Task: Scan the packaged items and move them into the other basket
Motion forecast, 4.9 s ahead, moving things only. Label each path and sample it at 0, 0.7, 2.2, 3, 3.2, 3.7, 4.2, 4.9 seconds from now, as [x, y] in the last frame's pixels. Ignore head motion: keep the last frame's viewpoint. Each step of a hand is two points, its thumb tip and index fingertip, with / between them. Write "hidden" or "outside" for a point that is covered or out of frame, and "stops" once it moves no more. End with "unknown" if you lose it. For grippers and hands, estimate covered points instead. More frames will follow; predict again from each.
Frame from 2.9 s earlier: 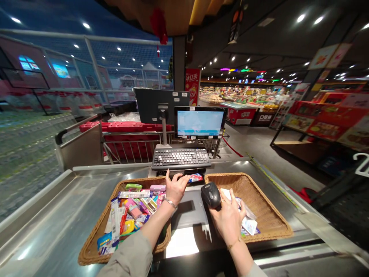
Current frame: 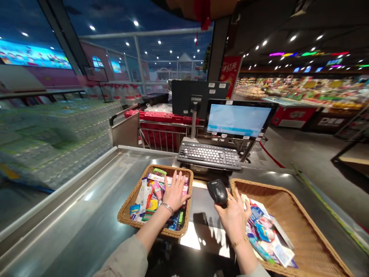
long white and blue toothbrush pack: [143, 195] hidden [165, 180] [179, 177] [185, 176] [196, 178] [205, 178] [206, 178]
left hand: [190, 194]/[185, 176] [163, 182]/[162, 172] [164, 180]/[165, 180] [176, 178]/[176, 175] [181, 178]/[181, 175] [192, 180]/[190, 177] [199, 179]/[198, 177] [200, 179]/[200, 177]
right hand: [220, 202]/[220, 195] [212, 199]/[213, 194] [214, 199]/[214, 195] [214, 203]/[213, 198] [216, 205]/[214, 200] [221, 207]/[219, 202] [224, 209]/[221, 203] [224, 212]/[220, 204]

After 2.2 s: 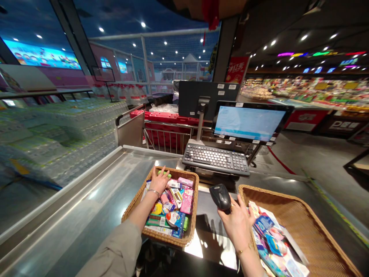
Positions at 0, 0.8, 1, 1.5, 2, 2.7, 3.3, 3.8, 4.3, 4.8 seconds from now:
black handheld barcode scanner: [220, 198] [220, 200] [221, 200] [225, 202] [228, 205] [226, 207] [229, 208] [246, 215] [270, 224] [289, 233]
long white and blue toothbrush pack: [170, 183] [185, 182] [192, 181] [204, 184] [213, 184] [214, 184] [215, 183] [230, 187] [246, 192] [258, 199]
left hand: [169, 184]/[169, 183] [182, 182]/[182, 179] [187, 182]/[187, 180] [199, 185]/[197, 182] [206, 184]/[205, 182] [207, 184]/[207, 182] [209, 184]/[209, 182] [221, 187]/[221, 185] [238, 191]/[236, 188] [248, 194]/[247, 192]
right hand: [222, 207]/[222, 202] [223, 212]/[221, 206] [225, 213]/[223, 208] [230, 217]/[228, 211] [234, 219]/[230, 212] [234, 222]/[229, 213] [236, 225]/[232, 212] [253, 232]/[254, 213] [274, 238]/[281, 226] [292, 247]/[302, 238]

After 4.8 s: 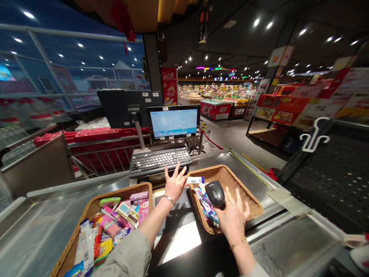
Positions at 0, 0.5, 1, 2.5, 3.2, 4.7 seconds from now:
black handheld barcode scanner: [215, 194] [223, 193] [227, 196] [173, 198] [161, 204] [162, 203]
long white and blue toothbrush pack: [194, 181] [200, 187] [204, 198] hidden hidden hidden
left hand: [188, 180]/[188, 179] [196, 183]/[195, 182] [201, 184]/[206, 176] [146, 205]/[147, 195] [114, 225]/[116, 213] [92, 235]/[98, 226]
right hand: [217, 202]/[221, 192] [226, 204]/[229, 193] [230, 205]/[234, 195] [177, 209]/[176, 199] [164, 213]/[164, 208] [164, 213]/[165, 208]

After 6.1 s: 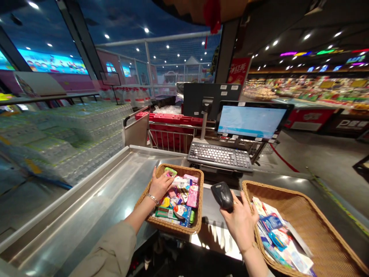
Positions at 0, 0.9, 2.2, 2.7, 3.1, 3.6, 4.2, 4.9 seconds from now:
black handheld barcode scanner: [223, 195] [227, 198] [231, 197] [231, 197] [236, 199] [252, 206] [286, 221] [325, 242]
long white and blue toothbrush pack: [179, 182] [200, 178] [217, 176] [218, 176] [222, 176] [236, 180] [260, 189] [286, 212]
left hand: [174, 184]/[176, 180] [191, 180]/[196, 176] [209, 178]/[211, 174] [210, 178]/[212, 173] [213, 178]/[215, 173] [226, 180]/[228, 176] [246, 187]/[249, 184] [265, 199]/[275, 199]
right hand: [225, 207]/[225, 200] [231, 210]/[229, 203] [237, 209]/[234, 204] [237, 210]/[233, 204] [242, 212]/[240, 203] [257, 218]/[259, 206] [289, 233]/[296, 225] [329, 256]/[343, 249]

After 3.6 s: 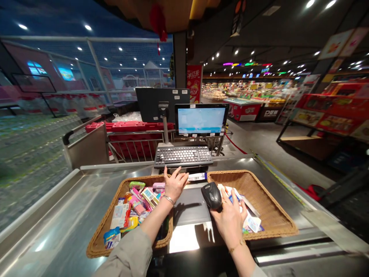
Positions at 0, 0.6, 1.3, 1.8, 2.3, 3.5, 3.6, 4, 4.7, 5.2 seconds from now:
black handheld barcode scanner: [212, 196] [236, 199] [259, 205] [252, 200] [231, 191] [193, 190] [192, 190] [192, 191] [194, 191] [195, 191]
long white and blue toothbrush pack: [195, 177] [213, 180] [234, 192] [234, 192] hidden hidden hidden hidden hidden hidden
left hand: [189, 180]/[190, 175] [205, 181]/[207, 177] [221, 186]/[228, 184] [215, 182]/[221, 175] [195, 182]/[198, 173] [149, 201]/[149, 188] [147, 202]/[147, 190] [140, 206]/[141, 192] [138, 210]/[135, 198] [141, 209]/[137, 201]
right hand: [216, 205]/[217, 194] [238, 209]/[242, 200] [262, 215]/[268, 205] [254, 208]/[257, 202] [232, 199]/[234, 193] [193, 198]/[195, 194] [193, 198]/[194, 193] [192, 198]/[194, 194] [194, 198]/[196, 195] [196, 198]/[198, 197]

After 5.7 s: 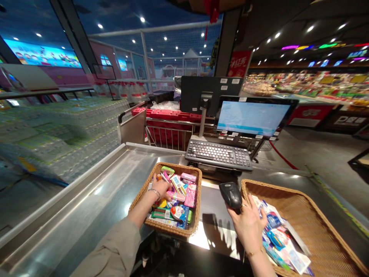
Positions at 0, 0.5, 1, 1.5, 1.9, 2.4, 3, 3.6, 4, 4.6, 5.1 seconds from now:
black handheld barcode scanner: [231, 196] [233, 198] [234, 198] [233, 198] [233, 198] [229, 198] [225, 199] [223, 199] [224, 200] [224, 200] [231, 200]
long pink toothbrush pack: [174, 195] [180, 196] [187, 189] [194, 182] [199, 180] [204, 180] [207, 179] [209, 179] [209, 178] [210, 177] [216, 178]
left hand: [172, 201]/[169, 195] [176, 199]/[176, 192] [183, 190]/[184, 184] [189, 184]/[191, 179] [196, 183]/[196, 177] [200, 182]/[201, 176] [204, 182]/[205, 175] [206, 182]/[206, 175] [206, 182]/[207, 175] [207, 181]/[207, 174] [213, 182]/[212, 174]
right hand: [232, 203]/[233, 202] [234, 207]/[235, 202] [235, 208]/[236, 205] [234, 208]/[235, 202] [235, 208]/[235, 202] [231, 210]/[230, 201] [228, 211]/[227, 204] [228, 212]/[226, 203] [228, 213]/[225, 204] [229, 213]/[225, 203] [236, 213]/[233, 204]

